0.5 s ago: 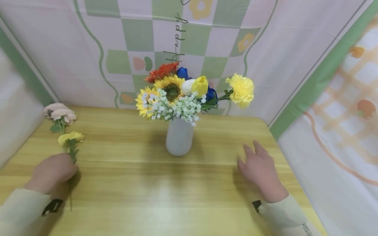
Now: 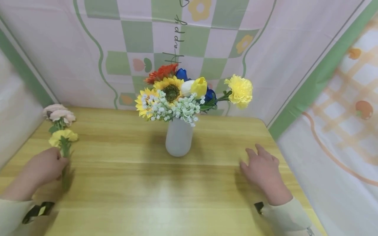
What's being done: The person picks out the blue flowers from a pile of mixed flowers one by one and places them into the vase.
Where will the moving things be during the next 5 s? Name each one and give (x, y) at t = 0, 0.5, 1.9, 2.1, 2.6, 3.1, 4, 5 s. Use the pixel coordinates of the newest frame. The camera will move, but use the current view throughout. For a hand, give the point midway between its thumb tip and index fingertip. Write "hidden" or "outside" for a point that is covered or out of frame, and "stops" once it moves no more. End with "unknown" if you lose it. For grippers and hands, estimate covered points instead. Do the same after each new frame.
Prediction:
yellow carnation with leafy stem: (64, 148) hidden (225, 161) (246, 157) (265, 153) (233, 124) (209, 116) (171, 119)
right hand: (253, 154) (247, 155) (210, 169) (222, 159) (236, 133) (216, 117) (202, 116) (186, 142)

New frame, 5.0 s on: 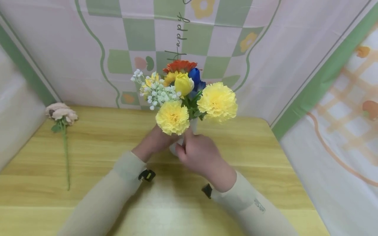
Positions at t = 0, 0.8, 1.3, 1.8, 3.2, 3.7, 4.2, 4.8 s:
yellow carnation with leafy stem: (174, 118) (166, 109) (159, 100) (164, 101) stops
pale pink rose stem: (65, 131) (65, 131) (65, 131) (65, 131) hidden hidden hidden (70, 75)
right hand: (189, 141) (184, 131) (181, 133) (183, 130) (238, 174) (240, 175) (241, 175) (204, 170)

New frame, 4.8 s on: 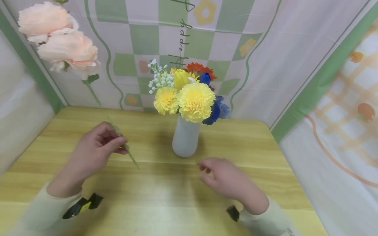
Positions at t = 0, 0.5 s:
pale pink rose stem: (84, 77) (152, 91)
left hand: (131, 139) (175, 158)
right hand: (206, 169) (176, 177)

